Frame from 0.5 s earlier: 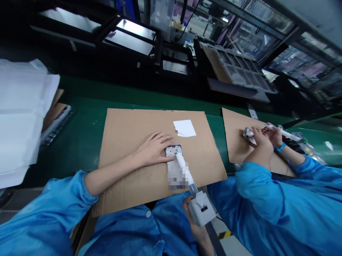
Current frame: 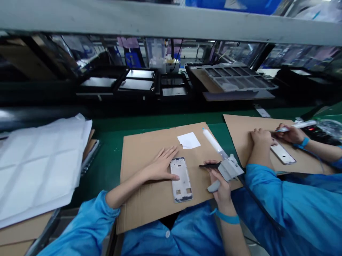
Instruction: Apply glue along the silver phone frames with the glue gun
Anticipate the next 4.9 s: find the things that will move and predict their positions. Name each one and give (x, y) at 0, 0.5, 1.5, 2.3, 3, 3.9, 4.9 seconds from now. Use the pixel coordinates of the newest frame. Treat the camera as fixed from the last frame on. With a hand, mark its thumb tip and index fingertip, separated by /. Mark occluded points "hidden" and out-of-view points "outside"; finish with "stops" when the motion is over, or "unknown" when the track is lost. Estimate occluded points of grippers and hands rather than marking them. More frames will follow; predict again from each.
glue gun with white cartridge: (228, 166) (224, 163) (223, 165) (226, 179) (226, 178) (224, 181) (222, 179)
silver phone frame: (181, 179) (164, 114) stops
left hand: (177, 179)/(178, 149) (164, 145)/(160, 135) (182, 139)/(181, 133) (186, 142)/(186, 136) (187, 141)/(186, 135) (182, 147)/(182, 146) (185, 145)/(186, 148)
right hand: (210, 169)/(213, 163) (209, 167)/(211, 163) (210, 169)/(209, 164) (214, 183)/(211, 176) (213, 181)/(212, 178) (212, 187)/(208, 182) (210, 187)/(206, 179)

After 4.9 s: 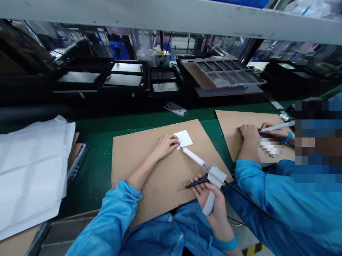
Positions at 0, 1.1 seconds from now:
glue gun with white cartridge: (215, 176) (229, 179)
left hand: (178, 144)/(180, 146) (183, 156)/(183, 146)
right hand: (203, 184)/(200, 177) (216, 184)/(211, 175)

